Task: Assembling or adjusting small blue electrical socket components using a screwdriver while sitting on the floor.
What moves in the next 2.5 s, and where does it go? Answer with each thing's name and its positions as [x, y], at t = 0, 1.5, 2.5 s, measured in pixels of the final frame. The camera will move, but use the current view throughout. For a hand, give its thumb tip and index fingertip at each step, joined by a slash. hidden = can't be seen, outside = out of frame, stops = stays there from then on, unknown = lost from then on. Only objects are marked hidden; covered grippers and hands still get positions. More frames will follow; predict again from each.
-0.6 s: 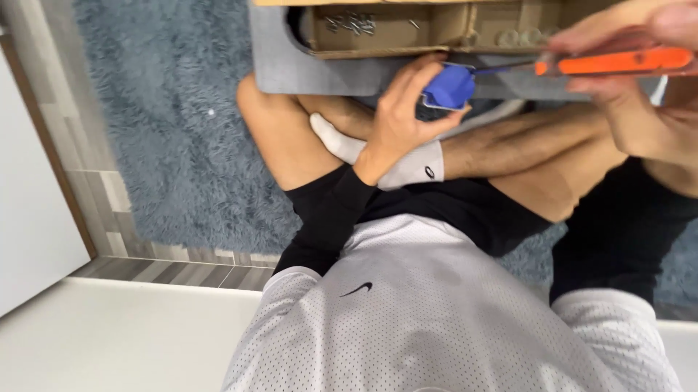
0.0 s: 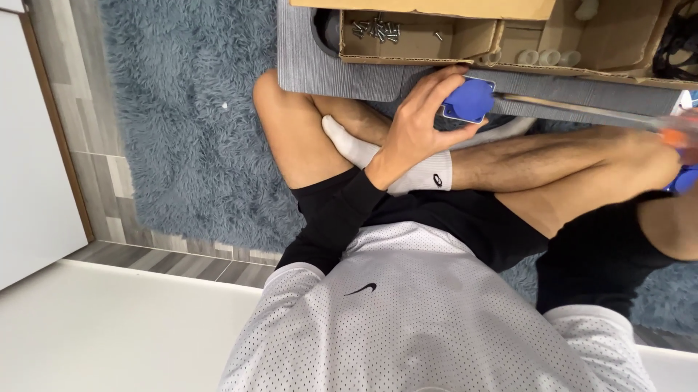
orange-handled screwdriver: [643, 123] [585, 79] [587, 136]
blue electrical socket: [469, 99] [450, 85] [453, 86]
small metal screw: hidden [432, 30] [436, 111]
left hand: [479, 122]/[462, 77] [468, 106]/[435, 68] [436, 119]/[442, 103]
right hand: [648, 120]/[659, 96] [627, 94]/[691, 89] [657, 144]/outside

